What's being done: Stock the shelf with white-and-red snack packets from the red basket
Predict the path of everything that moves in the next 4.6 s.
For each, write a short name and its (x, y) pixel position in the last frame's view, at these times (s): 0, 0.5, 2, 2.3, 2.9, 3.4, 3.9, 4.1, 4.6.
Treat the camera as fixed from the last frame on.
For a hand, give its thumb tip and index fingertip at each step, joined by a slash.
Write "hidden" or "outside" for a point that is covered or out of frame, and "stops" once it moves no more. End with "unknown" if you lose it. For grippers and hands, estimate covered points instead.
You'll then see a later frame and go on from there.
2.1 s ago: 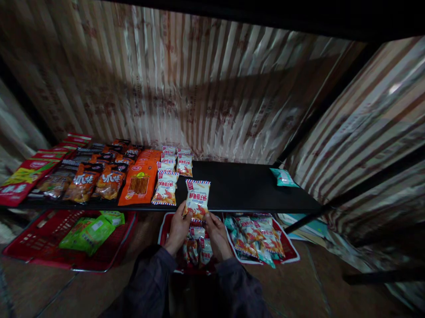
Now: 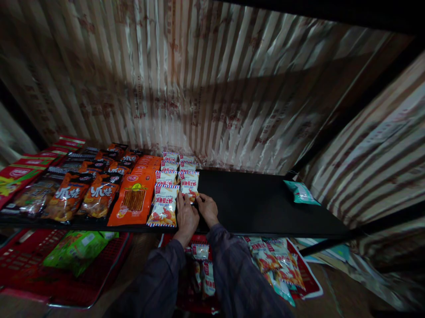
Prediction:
white-and-red snack packet: hidden hidden (203, 267) (203, 265) (207, 286) (201, 308) (199, 288) (197, 289) (196, 295)
left hand: (191, 208)/(187, 194) (192, 209)/(188, 194) (200, 278)/(198, 262) (196, 262)/(192, 255) (199, 275)/(198, 262) (192, 269)/(190, 267) (184, 252)/(182, 255) (182, 251)/(180, 253) (179, 253)/(176, 252)

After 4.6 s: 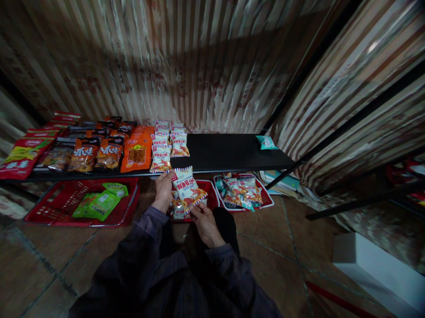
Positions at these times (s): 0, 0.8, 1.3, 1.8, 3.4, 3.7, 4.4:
white-and-red snack packet: (189, 190) (185, 193) (188, 193) (187, 192) (195, 189) (200, 186) (191, 188)
left hand: (176, 170)/(175, 173) (182, 174)/(182, 174) (179, 173)/(179, 176) (176, 171)/(176, 174) (181, 170)/(182, 169) (192, 178)/(191, 180) (192, 182)/(190, 179)
right hand: (190, 206)/(192, 205) (189, 210)/(190, 210) (204, 198)/(203, 197) (204, 200)/(208, 204) (210, 198)/(212, 201) (210, 198)/(211, 199) (190, 212)/(186, 205)

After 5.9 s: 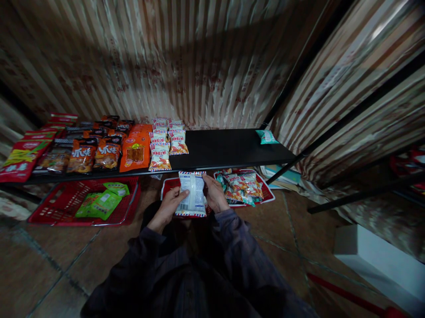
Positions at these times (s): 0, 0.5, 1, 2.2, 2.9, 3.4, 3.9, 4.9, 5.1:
white-and-red snack packet: (191, 194) (183, 186) (189, 181) (192, 183) (195, 184) (190, 192) (186, 199) (197, 188) (196, 188)
left hand: (189, 191)/(191, 190) (181, 184)/(183, 182) (188, 193)/(186, 183) (195, 201)/(190, 184) (191, 196)/(193, 188) (177, 177)/(178, 180) (183, 177)/(180, 178) (193, 198)/(192, 195) (193, 199)/(191, 196)
right hand: (203, 174)/(200, 177) (194, 195)/(193, 191) (197, 193)/(200, 187) (195, 195)/(197, 182) (199, 194)/(199, 185) (199, 201)/(198, 193) (196, 203)/(192, 196) (203, 191)/(202, 190) (202, 191)/(201, 191)

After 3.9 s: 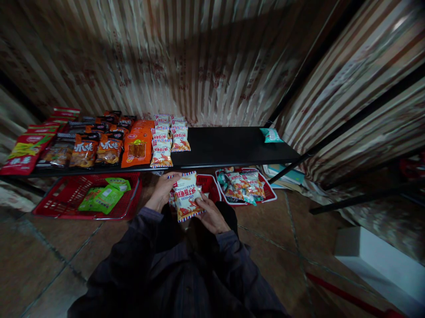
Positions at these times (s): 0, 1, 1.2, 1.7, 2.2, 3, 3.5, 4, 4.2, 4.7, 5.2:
white-and-red snack packet: (187, 196) (198, 185) (197, 186) (198, 180) (196, 160) (188, 148) (186, 148) stops
left hand: (185, 174)/(182, 175) (194, 195)/(193, 192) (194, 196)/(192, 193) (194, 191)/(193, 187) (188, 174)/(186, 164) (184, 160)/(182, 150) stops
right hand: (197, 201)/(194, 193) (204, 189)/(203, 187) (203, 189)/(202, 188) (204, 183)/(201, 180) (199, 163)/(200, 158) (191, 147)/(193, 143) (189, 148)/(191, 144) stops

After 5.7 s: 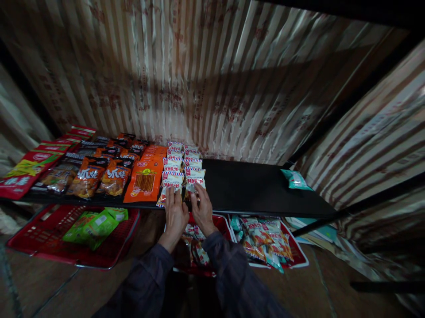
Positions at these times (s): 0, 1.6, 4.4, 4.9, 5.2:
left hand: (182, 204)/(181, 190) (169, 198)/(170, 187) (188, 243)/(187, 243) unknown
right hand: (195, 196)/(194, 185) (175, 200)/(172, 187) (194, 246)/(194, 243) unknown

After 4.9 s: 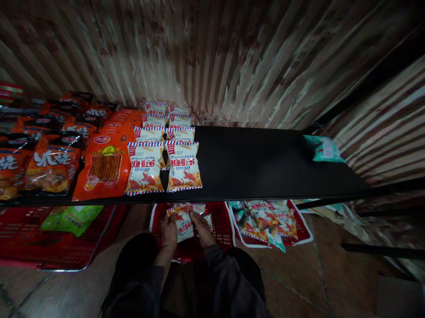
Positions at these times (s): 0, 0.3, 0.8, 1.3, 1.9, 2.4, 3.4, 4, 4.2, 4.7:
white-and-red snack packet: (183, 232) (185, 237) (179, 288) outside (210, 285) (192, 302) outside outside outside outside

